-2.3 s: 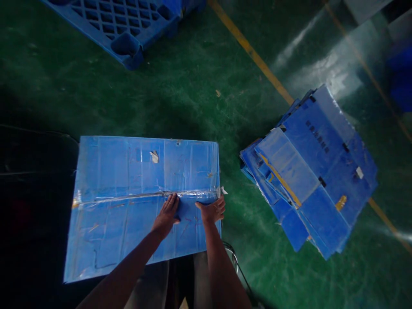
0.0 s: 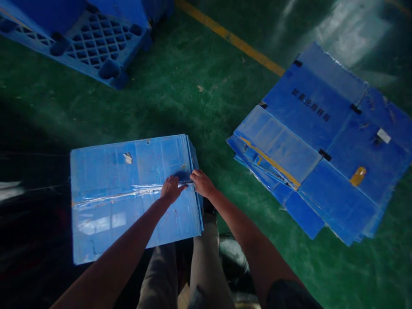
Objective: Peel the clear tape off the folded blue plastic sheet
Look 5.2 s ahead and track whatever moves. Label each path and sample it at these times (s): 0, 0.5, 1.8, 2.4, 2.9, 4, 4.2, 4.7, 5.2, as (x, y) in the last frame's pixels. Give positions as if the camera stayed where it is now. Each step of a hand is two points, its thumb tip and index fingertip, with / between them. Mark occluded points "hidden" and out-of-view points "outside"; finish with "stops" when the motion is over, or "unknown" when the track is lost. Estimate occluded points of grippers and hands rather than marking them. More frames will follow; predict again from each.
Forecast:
blue corrugated plastic box: (136, 196) (146, 193) (155, 186) (156, 188) (163, 189) (155, 200) (148, 203) (135, 200) (127, 198)
clear tape strip: (138, 191) (139, 193) (146, 192) (145, 193) (149, 193) (145, 208) (141, 210) (138, 195) (134, 194)
small white label scrap: hidden hidden (199, 198) (226, 181) stops
left hand: (185, 186)/(179, 183) (181, 190)/(179, 188) (192, 184)/(192, 183) (191, 184)/(191, 183) (192, 187)/(193, 186) (193, 205)/(198, 208) (190, 208)/(196, 211) (183, 195)/(187, 191) (157, 193)/(158, 196)
right hand: (194, 181)/(191, 182) (191, 183)/(187, 184) (210, 196)/(206, 195) (198, 183)/(195, 183) (198, 185)/(195, 187) (198, 202)/(197, 204) (196, 204)/(196, 206) (186, 190)/(181, 192) (173, 196)/(176, 196)

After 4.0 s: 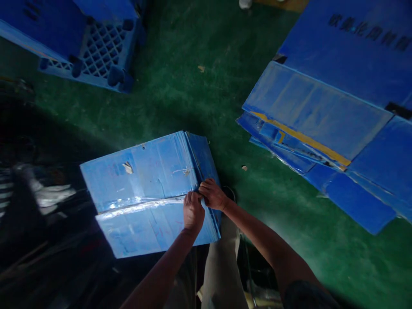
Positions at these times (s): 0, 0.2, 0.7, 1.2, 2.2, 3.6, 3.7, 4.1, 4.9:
blue corrugated plastic box: (153, 194) (144, 199) (133, 196) (128, 195) (117, 210) (124, 202) (120, 203) (107, 202) (123, 196)
clear tape strip: (151, 202) (143, 205) (139, 191) (135, 190) (125, 210) (133, 197) (130, 196) (110, 202) (122, 197)
left hand: (197, 197)/(202, 200) (194, 201)/(199, 204) (185, 187)/(190, 182) (160, 186)/(162, 189) (152, 227)/(153, 228) (121, 199)/(122, 198) (119, 199)/(120, 197) (100, 206)/(110, 204) (93, 196)/(100, 197)
right hand: (203, 194)/(202, 196) (200, 196)/(200, 199) (188, 181)/(183, 184) (176, 189)/(179, 189) (169, 218)/(172, 219) (150, 202)/(155, 197) (144, 195)/(152, 184) (117, 175)/(120, 165) (124, 175)/(122, 164)

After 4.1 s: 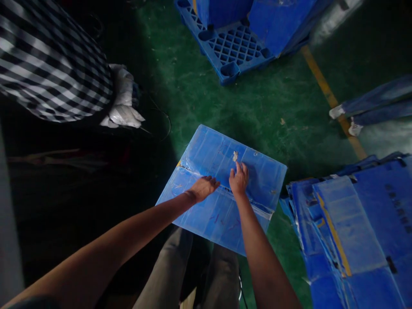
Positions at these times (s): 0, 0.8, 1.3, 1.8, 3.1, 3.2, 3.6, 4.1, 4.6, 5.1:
clear tape strip: (224, 191) (219, 187) (223, 188) (219, 184) (220, 195) (220, 195) (219, 190) (217, 188) (222, 172) (220, 187)
left hand: (214, 187)/(215, 189) (194, 165)/(191, 168) (189, 168)/(187, 170) (190, 164)/(189, 165) (176, 164)/(177, 167) (176, 164)/(177, 167) (180, 165)/(175, 166) (180, 165)/(177, 162) (178, 163)/(175, 163) (177, 164)/(177, 163)
right hand: (234, 171)/(237, 164) (228, 170)/(232, 161) (229, 170)/(233, 161) (227, 169)/(232, 161) (224, 171)/(229, 163) (224, 172)/(229, 163) (225, 176)/(227, 167) (211, 187)/(213, 189) (220, 171)/(222, 174) (250, 196)/(249, 191)

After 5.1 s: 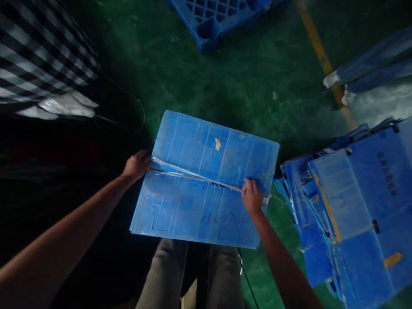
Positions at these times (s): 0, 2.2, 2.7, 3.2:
clear tape strip: (207, 179) (203, 180) (247, 180) (255, 129)
right hand: (243, 185)/(241, 178) (257, 189)/(259, 185) (325, 203)/(322, 193) (275, 158)/(267, 157)

